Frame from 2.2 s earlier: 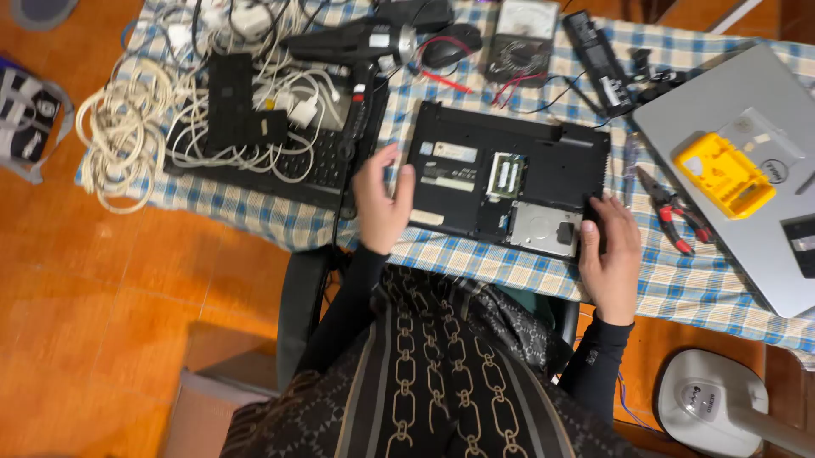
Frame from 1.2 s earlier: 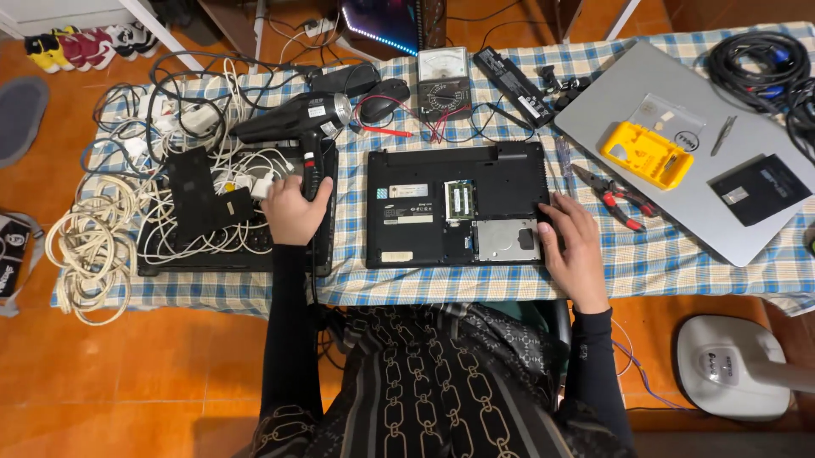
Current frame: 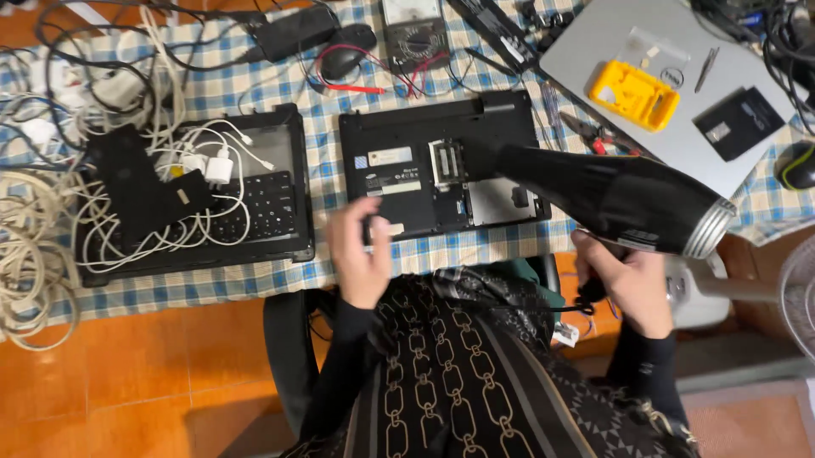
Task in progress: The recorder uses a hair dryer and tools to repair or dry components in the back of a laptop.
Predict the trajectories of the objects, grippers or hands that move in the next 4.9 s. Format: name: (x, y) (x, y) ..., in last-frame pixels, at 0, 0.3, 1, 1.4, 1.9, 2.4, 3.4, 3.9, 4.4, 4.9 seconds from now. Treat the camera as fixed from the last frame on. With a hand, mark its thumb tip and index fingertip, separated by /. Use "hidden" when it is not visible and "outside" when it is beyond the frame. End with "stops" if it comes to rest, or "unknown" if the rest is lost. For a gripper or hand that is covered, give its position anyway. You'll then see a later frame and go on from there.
black hair dryer: (627, 201) (609, 213) (610, 225) (633, 213) (619, 214) (636, 229) (553, 228) (543, 212) (521, 202) (519, 183)
left hand: (379, 219)/(374, 205) (366, 211)/(352, 194) (376, 209)/(350, 188) (386, 205)/(340, 181) (384, 207)/(344, 182) (385, 201)/(350, 177) (379, 203)/(350, 180) stops
right hand: (579, 235)/(581, 243) (580, 252)/(592, 276) (574, 258)/(574, 252) (592, 243)/(597, 238) (585, 245)/(587, 249) (603, 259)/(607, 260) (534, 257)/(536, 238) (516, 234)/(521, 239) (498, 225)/(500, 225) (487, 219)/(491, 227)

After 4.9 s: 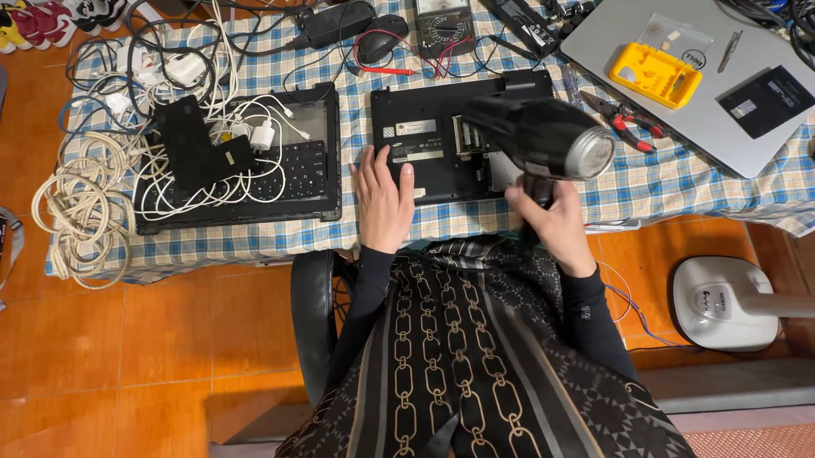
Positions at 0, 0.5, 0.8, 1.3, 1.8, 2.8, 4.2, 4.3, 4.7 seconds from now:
black hair dryer: (545, 137) (563, 124) (527, 131) (574, 120) (552, 130) (574, 124) (484, 160) (498, 158) (629, 147)
left hand: (407, 169)/(383, 149) (406, 169)/(383, 148) (403, 170)/(384, 148) (402, 171)/(383, 149) (405, 171)/(383, 149) (403, 172)/(381, 149) (388, 163)/(370, 138) stops
right hand: (511, 188)/(515, 198) (528, 178)/(532, 168) (505, 184)/(513, 187) (530, 173)/(536, 169) (534, 190)/(541, 199) (552, 186)/(556, 191) (488, 212)/(485, 203) (505, 212)/(499, 193) (622, 209)/(623, 192)

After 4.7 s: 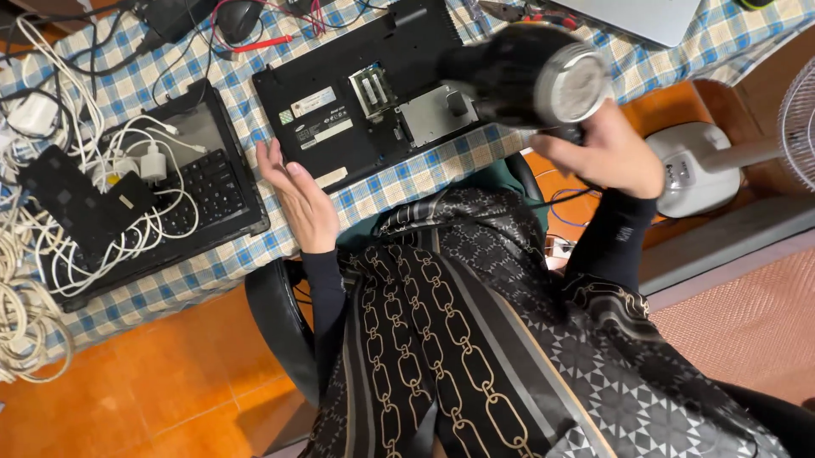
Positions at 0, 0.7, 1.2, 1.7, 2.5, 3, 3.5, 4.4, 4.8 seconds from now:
black hair dryer: (525, 79) (524, 161) (372, 111) (171, 21) (155, 101) (171, 96) stops
black L-shaped laptop cover panel: (83, 206) (83, 206) (83, 206) (83, 206) (83, 206) (93, 214) (104, 175) (307, 217) (365, 174)
left hand: (288, 165)/(259, 141) (258, 197)/(258, 159) (133, 230)/(112, 204) (56, 275)/(20, 296) (64, 288)/(36, 298) (64, 295)/(37, 302) (73, 296)/(48, 298) (214, 233)/(183, 201) (292, 180)/(262, 145)
right hand: (534, 148)/(532, 129) (545, 209)/(516, 142) (372, 188)/(355, 166) (139, 95)/(169, 111) (135, 167)/(188, 157) (133, 250)/(103, 205) (109, 241)/(101, 178) (355, 282)/(336, 233) (404, 217)/(367, 206)

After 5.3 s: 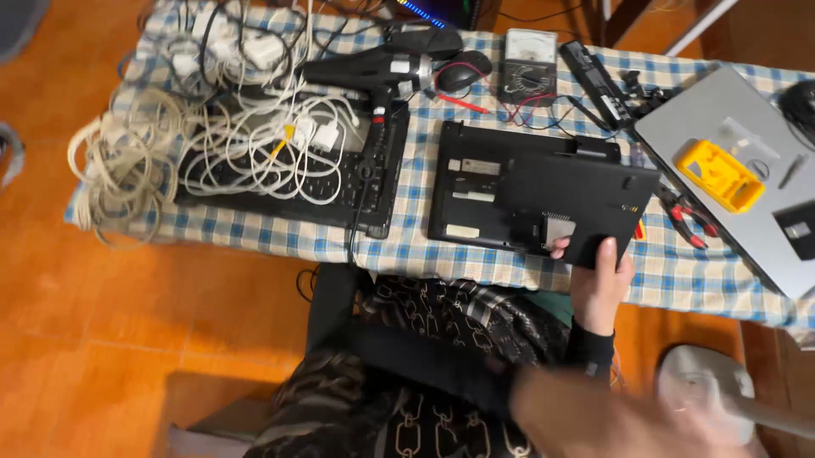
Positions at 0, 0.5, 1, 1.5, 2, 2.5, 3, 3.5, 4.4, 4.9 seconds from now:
black L-shaped laptop cover panel: (583, 198) (590, 151) (594, 163) (597, 162) (634, 153) (616, 200) (659, 321) (629, 264) (653, 224) (632, 201)
left hand: (547, 306)/(539, 248) (571, 304)/(565, 263) (481, 293)/(491, 270) (648, 353)/(670, 332) (639, 334)/(670, 336) (477, 190)/(473, 157) (488, 204)/(477, 165) (467, 193)/(448, 157) (479, 210)/(461, 173) (480, 208)/(468, 178)
right hand: (613, 240)/(584, 227) (614, 199)/(593, 192) (620, 206)/(595, 199) (624, 209)/(598, 204) (657, 200)/(648, 186) (629, 229)/(645, 220) (693, 352)/(684, 335) (651, 265)/(661, 264) (667, 244)/(697, 234) (650, 232)/(654, 233)

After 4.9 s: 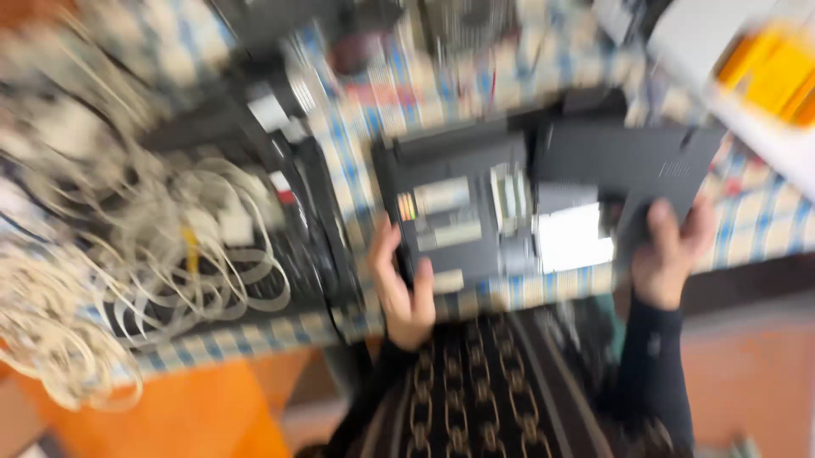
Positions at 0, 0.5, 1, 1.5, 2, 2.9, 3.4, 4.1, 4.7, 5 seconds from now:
black L-shaped laptop cover panel: (630, 163) (603, 163) (620, 95) (474, 53) (452, 34) (448, 58) (446, 69) (442, 57) (472, 34) (481, 26)
left hand: (423, 262)/(394, 232) (417, 254)/(386, 226) (510, 179)/(456, 97) (429, 61)/(427, 19) (400, 48)/(420, 34) (474, 103)/(451, 45) (488, 110)/(420, 11) (471, 102)/(465, 89) (485, 106)/(488, 83) (482, 100)/(485, 77)
right hand: (660, 207)/(667, 198) (627, 205)/(629, 191) (658, 149)/(663, 116) (559, 107)/(543, 84) (557, 99)/outside (542, 117)/(546, 79) (538, 129)/(536, 92) (548, 128)/(580, 49) (555, 108)/(541, 122) (560, 104)/(543, 117)

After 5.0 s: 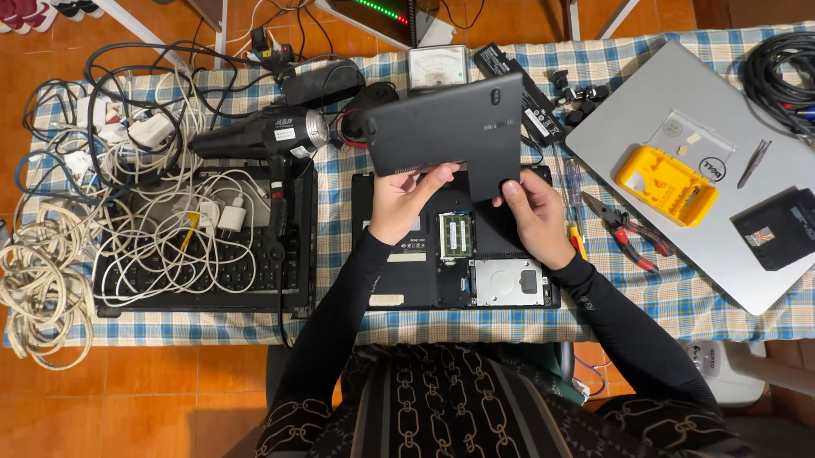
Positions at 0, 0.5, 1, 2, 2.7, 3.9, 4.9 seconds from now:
black L-shaped laptop cover panel: (451, 127) (469, 118) (465, 121) (485, 122) (568, 231) (483, 275) (482, 280)
left hand: (446, 173)/(451, 159) (433, 164)/(438, 155) (433, 164)/(438, 155) (422, 155)/(427, 135) (455, 254)/(435, 216) (421, 266)/(412, 232) (410, 253)/(409, 218)
right hand: (508, 186)/(499, 195) (516, 178)/(503, 184) (512, 182)/(501, 183) (585, 147)/(562, 143) (585, 252)/(606, 230) (516, 291)/(556, 247) (516, 294)/(549, 248)

